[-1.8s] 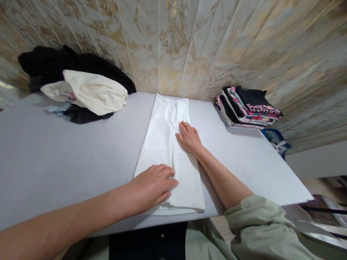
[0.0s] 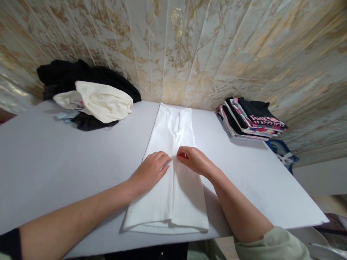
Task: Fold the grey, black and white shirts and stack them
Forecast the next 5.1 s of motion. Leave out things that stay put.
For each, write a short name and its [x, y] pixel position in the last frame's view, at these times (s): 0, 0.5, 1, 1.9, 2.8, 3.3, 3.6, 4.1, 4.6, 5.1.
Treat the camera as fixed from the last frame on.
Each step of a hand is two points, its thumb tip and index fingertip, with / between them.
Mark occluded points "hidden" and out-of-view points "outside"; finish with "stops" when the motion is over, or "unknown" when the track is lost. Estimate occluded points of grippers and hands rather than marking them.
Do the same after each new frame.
left hand: [168, 166]/[172, 163] [174, 168]/[170, 166] [168, 164]/[169, 167] [168, 165]/[169, 167] [170, 167]/[169, 170] [170, 202]/[167, 205] [169, 195]/[171, 199] [169, 216]/[170, 219] [180, 193]/[177, 195] [176, 170]/[174, 154]
right hand: [181, 156]/[179, 157] [181, 160]/[175, 161] [181, 161]/[175, 163] [182, 159]/[175, 161] [179, 158]/[174, 158] [176, 160]/[172, 162] [175, 160]/[172, 162] [175, 160]/[172, 162] [175, 159]/[171, 161] [179, 151]/[173, 144]

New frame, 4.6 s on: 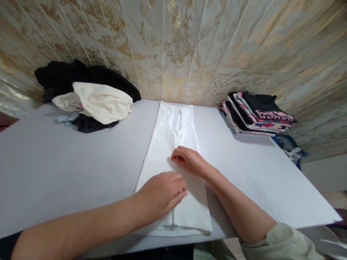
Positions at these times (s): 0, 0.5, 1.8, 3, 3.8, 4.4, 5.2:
left hand: [183, 194]/[180, 196] [178, 170]/[176, 154] [173, 132]/[174, 131] [172, 132]/[175, 130] [178, 131]/[178, 127] [158, 237]/[166, 218] [153, 214]/[161, 211]
right hand: [178, 159]/[174, 161] [182, 150]/[175, 144] [175, 161]/[175, 162] [175, 161]/[175, 162] [177, 161]/[174, 161] [194, 228]/[182, 217] [192, 211]/[184, 213]

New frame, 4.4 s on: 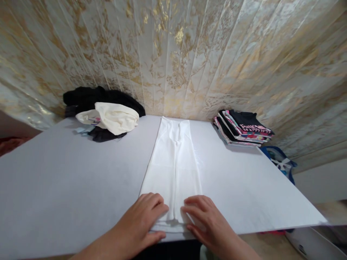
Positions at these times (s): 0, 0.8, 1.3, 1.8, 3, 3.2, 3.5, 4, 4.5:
white shirt: [174, 170] [174, 170] [175, 162] [174, 163] [175, 138] stops
left hand: [161, 231]/[168, 214] [156, 214]/[163, 211] [156, 183]/[161, 180] [151, 189]/[151, 190] [168, 117]/[168, 114] [165, 119]/[165, 116] [164, 117]/[164, 115] [162, 119]/[161, 118] [161, 119]/[161, 119]
right hand: [192, 224]/[182, 213] [190, 211]/[183, 212] [188, 184]/[185, 177] [192, 193]/[189, 191] [187, 120]/[186, 118] [188, 123]/[186, 120] [187, 119]/[185, 116] [189, 122]/[189, 124] [188, 122]/[188, 122]

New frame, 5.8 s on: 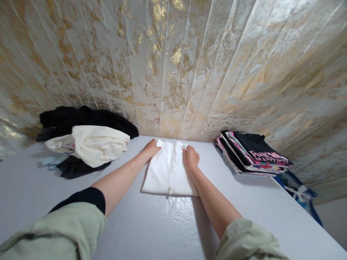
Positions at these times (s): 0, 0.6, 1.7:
white shirt: [170, 170] [171, 185] [170, 185]
left hand: [160, 148]/[157, 145] [154, 158]/[150, 154] [153, 159]/[151, 154]
right hand: [185, 150]/[187, 151] [186, 159]/[187, 161] [186, 159]/[187, 161]

